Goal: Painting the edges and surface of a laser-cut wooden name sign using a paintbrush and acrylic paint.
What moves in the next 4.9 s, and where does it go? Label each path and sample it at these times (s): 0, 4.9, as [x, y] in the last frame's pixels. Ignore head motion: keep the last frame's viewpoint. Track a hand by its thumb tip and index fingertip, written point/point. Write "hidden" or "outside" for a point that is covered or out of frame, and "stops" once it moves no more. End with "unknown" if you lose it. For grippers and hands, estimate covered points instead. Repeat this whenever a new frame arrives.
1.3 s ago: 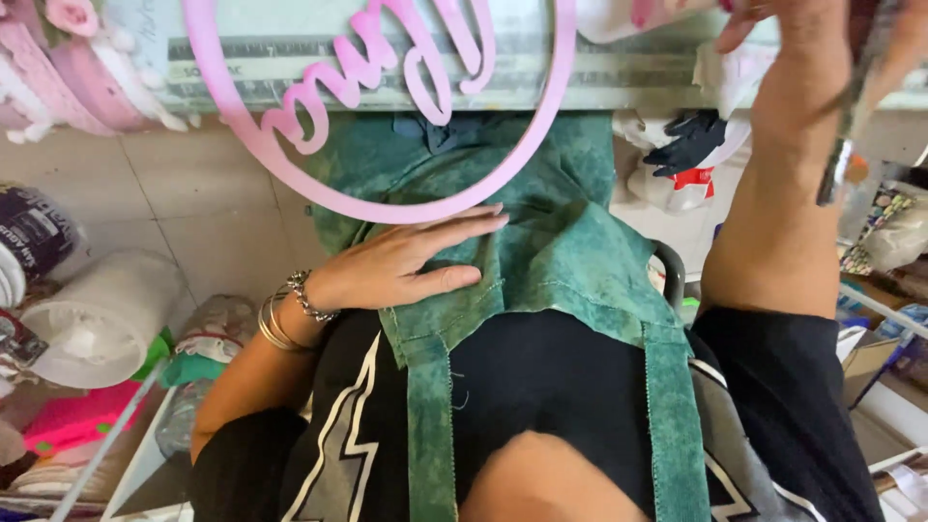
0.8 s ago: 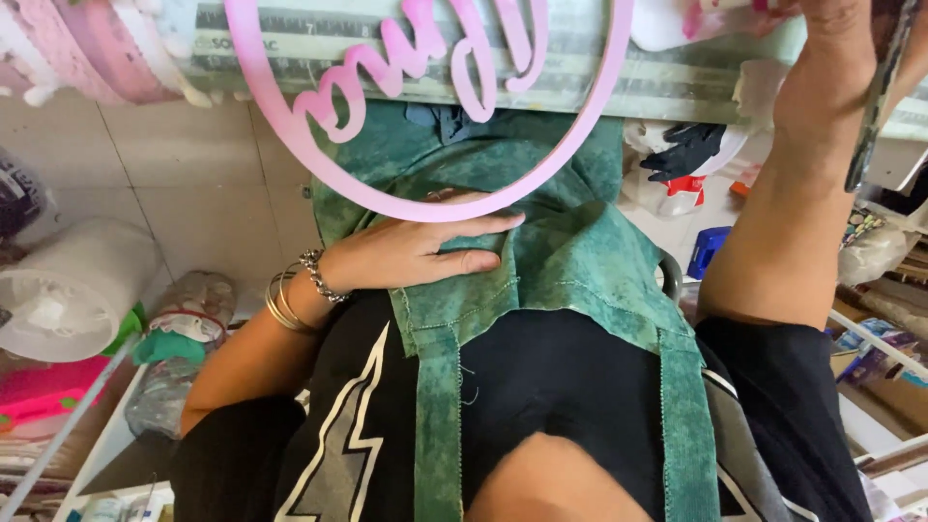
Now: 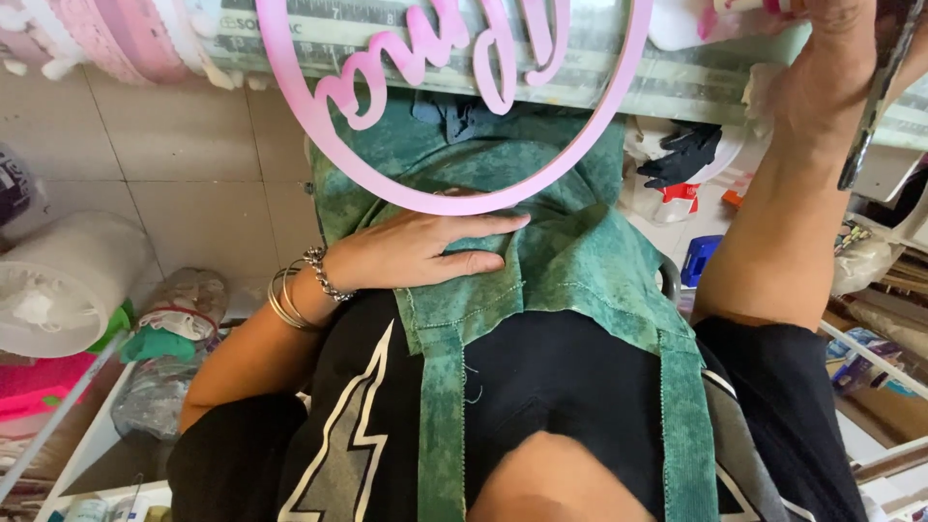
pink round wooden "Alma" name sign: [452, 32] [535, 85]
paintbrush with worn black handle: [880, 84] [731, 198]
left hand: [494, 265]/[527, 222] outside
right hand: outside/[810, 15] [688, 159]/[718, 177]

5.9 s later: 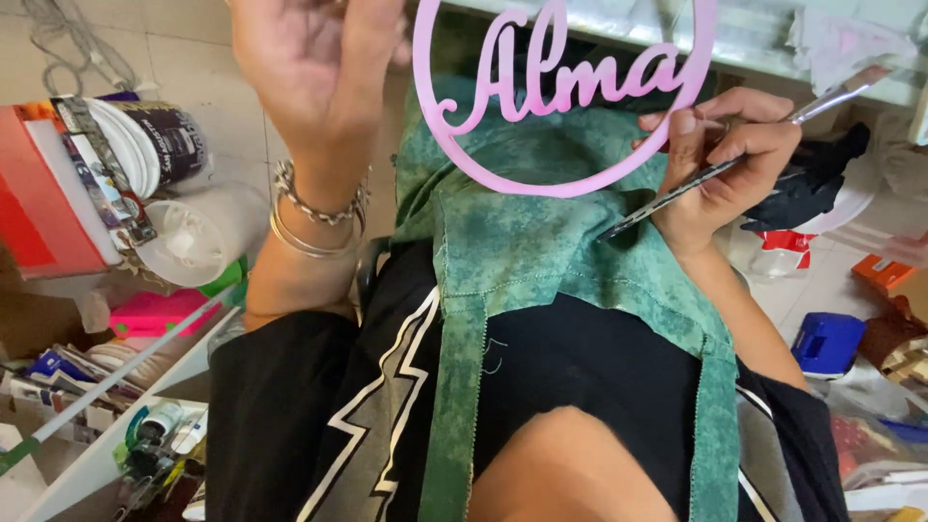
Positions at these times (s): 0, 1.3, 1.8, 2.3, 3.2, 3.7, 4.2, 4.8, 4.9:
pink round wooden "Alma" name sign: [563, 61] [560, 67] [595, 73] [623, 77] [544, 61] [527, 60] [536, 68] stops
paintbrush with worn black handle: [744, 154] [731, 199] hidden hidden hidden hidden hidden [909, 157] outside
left hand: outside [459, 152]/[458, 145] [471, 148]/[474, 144] [490, 128]/[501, 115] [440, 122]/[446, 118] [444, 136]/[444, 134] [449, 142]/[452, 138] [454, 152]/[451, 146] [454, 156]/[451, 148]
right hand: [690, 117]/[719, 148] [716, 172]/[701, 176] unknown

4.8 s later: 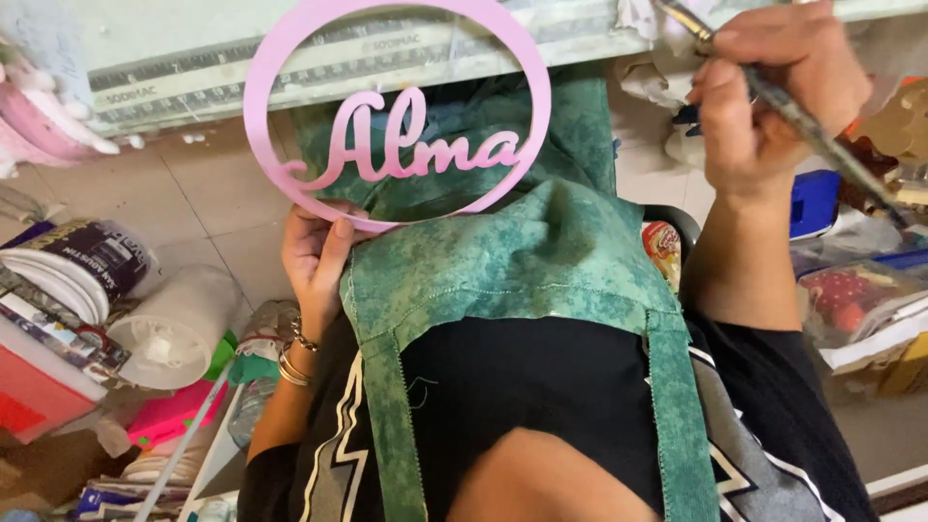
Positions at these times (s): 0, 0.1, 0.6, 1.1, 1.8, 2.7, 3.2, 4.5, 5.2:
pink round wooden "Alma" name sign: [397, 104] [398, 106] [408, 107] [409, 107] [401, 97] [361, 111] [363, 109] [376, 104] [378, 105]
paintbrush with worn black handle: [783, 104] [811, 99] [732, 66] [738, 61] hidden [400, 204] [388, 199] [407, 212] [417, 200]
left hand: [346, 224]/[343, 215] [349, 226]/[344, 217] [332, 231]/[343, 218] [339, 230]/[344, 214] [351, 226]/[327, 203] [331, 229]/[329, 225] [334, 228]/[330, 225] stops
right hand: [729, 59]/[730, 53] [758, 55]/[762, 35] [653, 19]/outside [658, 9]/outside [761, 77]/[696, 79] [321, 193]/[384, 182] [345, 173]/[354, 155] [338, 207]/[402, 207] [346, 206]/[398, 199]

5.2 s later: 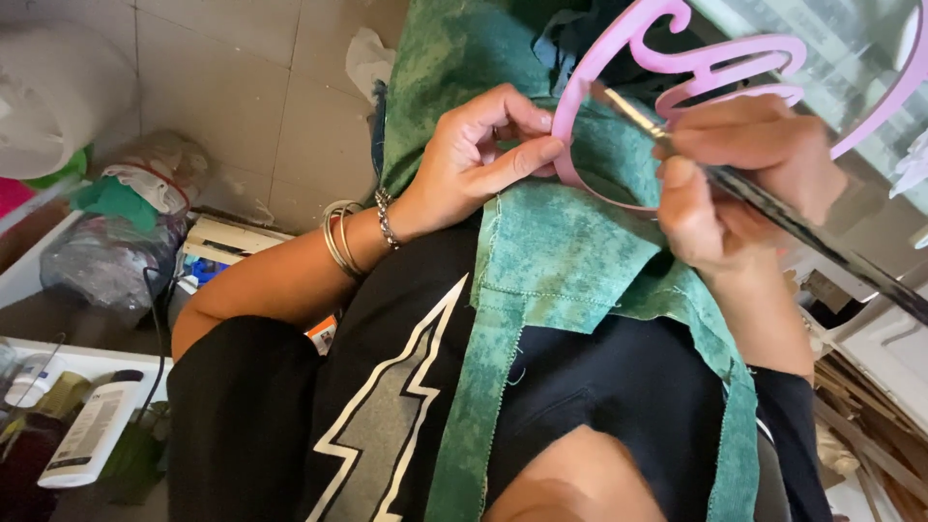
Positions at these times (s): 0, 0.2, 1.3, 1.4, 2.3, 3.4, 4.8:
pink round wooden "Alma" name sign: [742, 70] [744, 68] [751, 64] [752, 72] [711, 70] [731, 72] [747, 56]
paintbrush with worn black handle: [761, 200] [791, 174] [853, 180] [889, 165] outside hidden [803, 138]
left hand: [553, 148]/[543, 140] [553, 151]/[544, 137] [552, 155]/[554, 122] [555, 149]/[560, 121] [546, 147]/[538, 129] [544, 151]/[533, 130] [552, 158]/[544, 131]
right hand: [685, 157]/[668, 171] [714, 135]/[684, 134] [834, 160]/[840, 139] [881, 206]/[812, 196] outside [874, 179]/[848, 182] [742, 95]/[745, 111]

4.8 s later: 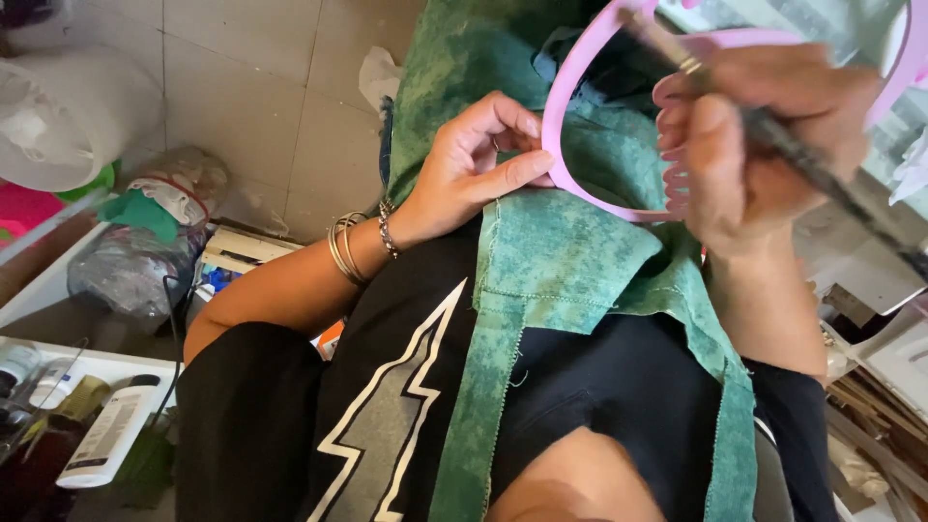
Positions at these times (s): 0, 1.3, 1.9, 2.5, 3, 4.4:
pink round wooden "Alma" name sign: [729, 65] [734, 67] [703, 87] [704, 79] [728, 75] [726, 66]
paintbrush with worn black handle: [780, 142] [788, 167] [922, 194] outside hidden [773, 143]
left hand: [545, 165]/[538, 140] [545, 165]/[536, 139] [535, 165]/[519, 142] [538, 162]/[523, 139] [542, 172]/[533, 138] [543, 175]/[534, 143]
right hand: [719, 102]/[725, 117] [734, 109]/[693, 139] outside outside unknown

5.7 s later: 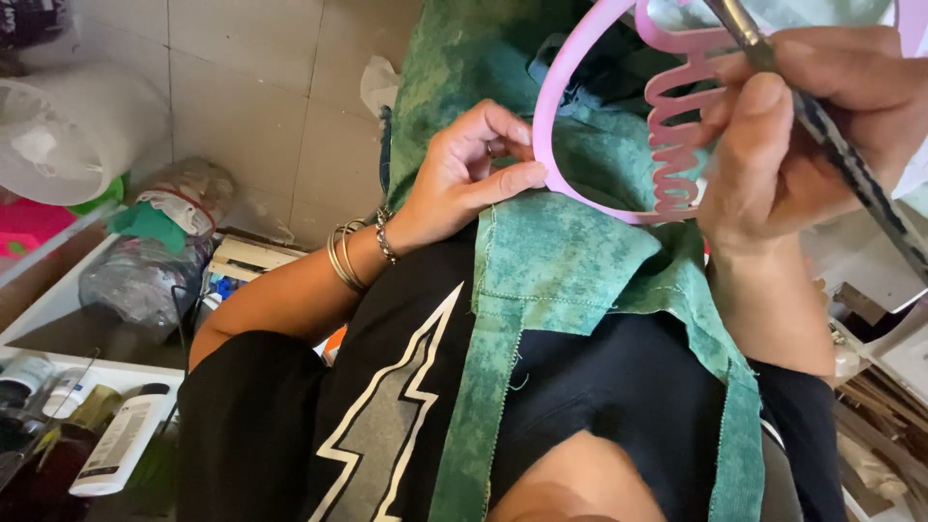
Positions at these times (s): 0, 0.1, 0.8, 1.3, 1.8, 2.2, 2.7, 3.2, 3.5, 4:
pink round wooden "Alma" name sign: [725, 65] [724, 67] [723, 68] [718, 66] [701, 93] stops
paintbrush with worn black handle: [819, 128] [796, 150] [727, 177] [874, 157] [907, 179] [878, 190] [887, 186] [891, 176] [875, 177] [875, 183]
left hand: [538, 176]/[526, 145] [539, 177]/[527, 146] [537, 176]/[527, 146] [524, 148]/[522, 124] [530, 85]/[539, 54] stops
right hand: [773, 82]/[772, 70] [756, 91]/[743, 78] [682, 110]/[666, 150] [838, 143]/[831, 143] [869, 148]/[856, 130] [827, 121]/[851, 98] [820, 117]/[835, 86] [818, 118]/[819, 87] [805, 145]/[859, 202] [806, 151]/[864, 212]

